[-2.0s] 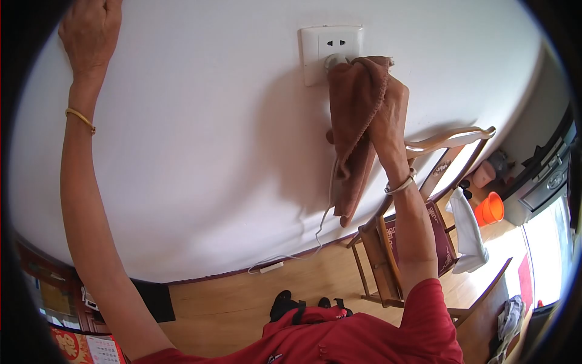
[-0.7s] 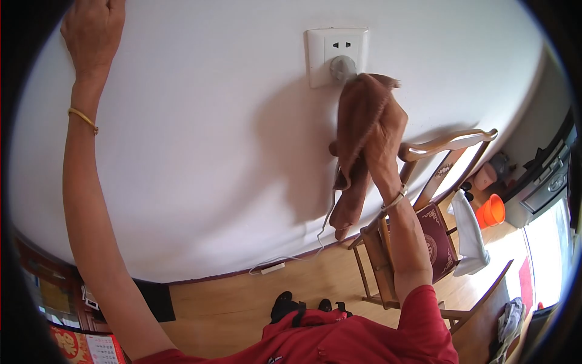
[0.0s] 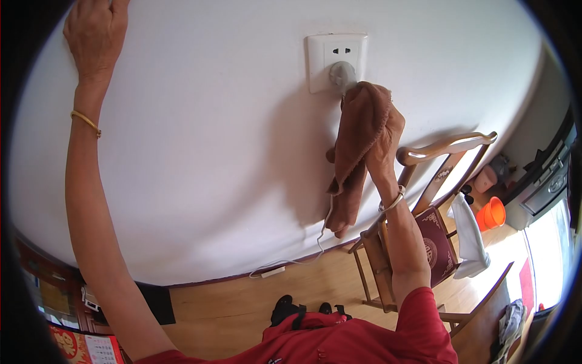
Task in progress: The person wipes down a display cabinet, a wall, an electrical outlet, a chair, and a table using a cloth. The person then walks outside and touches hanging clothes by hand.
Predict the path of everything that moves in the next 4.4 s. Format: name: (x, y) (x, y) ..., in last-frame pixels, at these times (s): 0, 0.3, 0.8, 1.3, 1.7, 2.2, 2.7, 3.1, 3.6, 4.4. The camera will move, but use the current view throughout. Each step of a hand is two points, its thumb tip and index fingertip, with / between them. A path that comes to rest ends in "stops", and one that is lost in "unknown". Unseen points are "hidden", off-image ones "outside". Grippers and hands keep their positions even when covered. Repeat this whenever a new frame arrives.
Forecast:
brown cleaning cloth: (355, 146) (366, 149) (360, 145) (363, 131) (372, 140) (347, 130) (322, 147) (329, 146) (327, 138) (311, 153)
right hand: (361, 102)/(357, 90) (385, 104)/(384, 96) (378, 95)/(374, 90) (376, 74)/(374, 64) (391, 99)/(388, 89) (344, 52)/(343, 48) (327, 110)/(323, 104) (333, 85)/(332, 88) (348, 81)/(341, 61) (320, 111)/(318, 90)

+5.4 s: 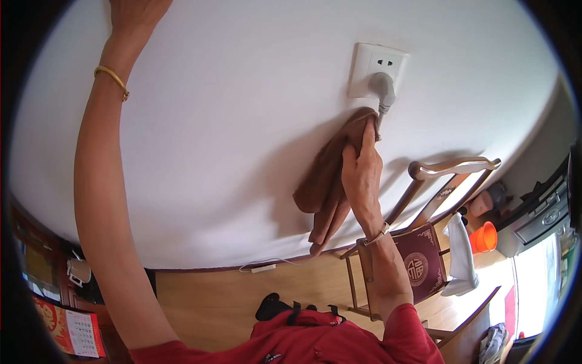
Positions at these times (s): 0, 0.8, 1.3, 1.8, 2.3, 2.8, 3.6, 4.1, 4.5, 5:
brown cleaning cloth: (332, 177) (360, 183) (375, 164) (376, 168) (372, 171) (364, 138) (368, 135) (359, 138) (369, 135) (366, 135)
right hand: (352, 148)/(370, 117) (404, 144)/(410, 125) (382, 118)/(376, 102) (410, 113)/(412, 111) (393, 124)/(392, 116) (386, 82)/(394, 73) (390, 78)/(397, 77) (385, 78)/(388, 71) (407, 63)/(408, 57) (408, 64)/(403, 55)

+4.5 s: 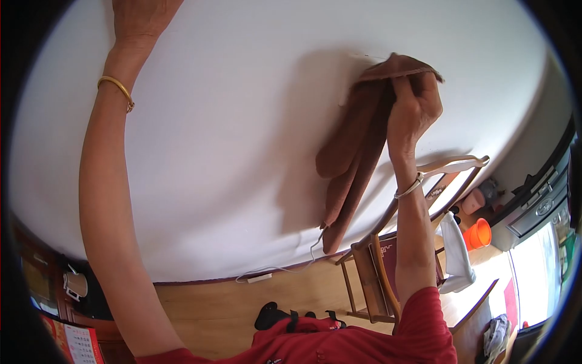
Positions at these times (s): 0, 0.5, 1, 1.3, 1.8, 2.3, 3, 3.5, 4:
brown cleaning cloth: (359, 141) (357, 141) (352, 164) (345, 158) (349, 142) (300, 203) (369, 182) (395, 188) (408, 210)
right hand: (393, 71)/(394, 66) (394, 72)/(390, 65) (393, 110)/(395, 100) (375, 110)/(374, 100) (372, 81)/(369, 68) (313, 163)/(308, 155) (396, 117)/(400, 112) (437, 153)/(435, 148) (429, 157)/(426, 158)

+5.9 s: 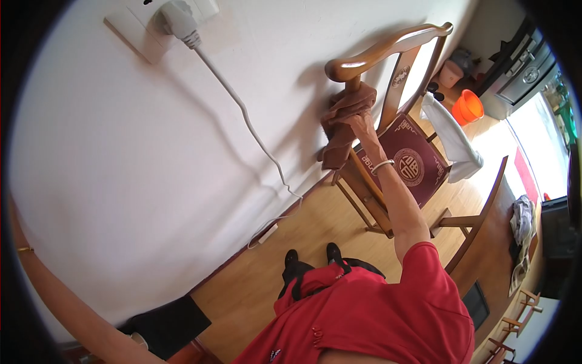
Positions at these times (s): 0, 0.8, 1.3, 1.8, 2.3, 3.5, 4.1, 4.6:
brown cleaning cloth: hidden (353, 163) (343, 168) (351, 181) (403, 232) (400, 252) (384, 253) (355, 237)

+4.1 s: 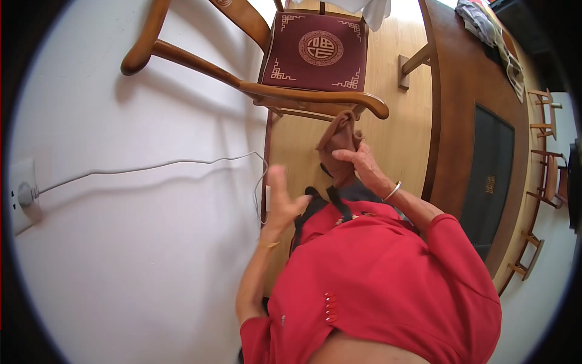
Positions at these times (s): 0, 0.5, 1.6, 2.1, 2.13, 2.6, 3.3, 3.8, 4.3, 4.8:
brown cleaning cloth: (339, 146) (315, 148) (275, 87) (300, 92) (299, 91) (339, 114) (403, 161) (367, 87) (379, 24) (344, 19)
left hand: (301, 196)/(276, 168) (316, 135)/(304, 129) (277, 92)/(270, 86) (303, 102)/(299, 95) (304, 102)/(298, 95) (328, 107)/(317, 101) (414, 173)/(415, 170) (371, 100)/(369, 99) (372, 25)/(378, 24) (330, 13)/(334, 11)
right hand: (339, 151)/(343, 136) (424, 98)/(430, 87) (437, 93)/(446, 81) (438, 94)/(446, 81) (438, 95)/(446, 81) (439, 96)/(448, 82) (440, 95)/(451, 83) (447, 74)/(455, 67) (448, 73)/(455, 66) unknown

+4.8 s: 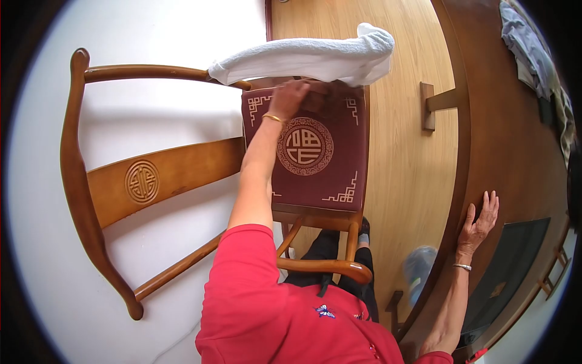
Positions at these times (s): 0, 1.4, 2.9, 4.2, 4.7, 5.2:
brown cleaning cloth: (323, 96) (97, 75) (85, 137) (125, 312) (198, 339) (98, 259)
left hand: (300, 94)/(305, 86) (82, 64)/(64, 55) (65, 164)/(65, 154) (144, 329)/(137, 325) (188, 354)/(180, 344) (86, 254)/(71, 249)

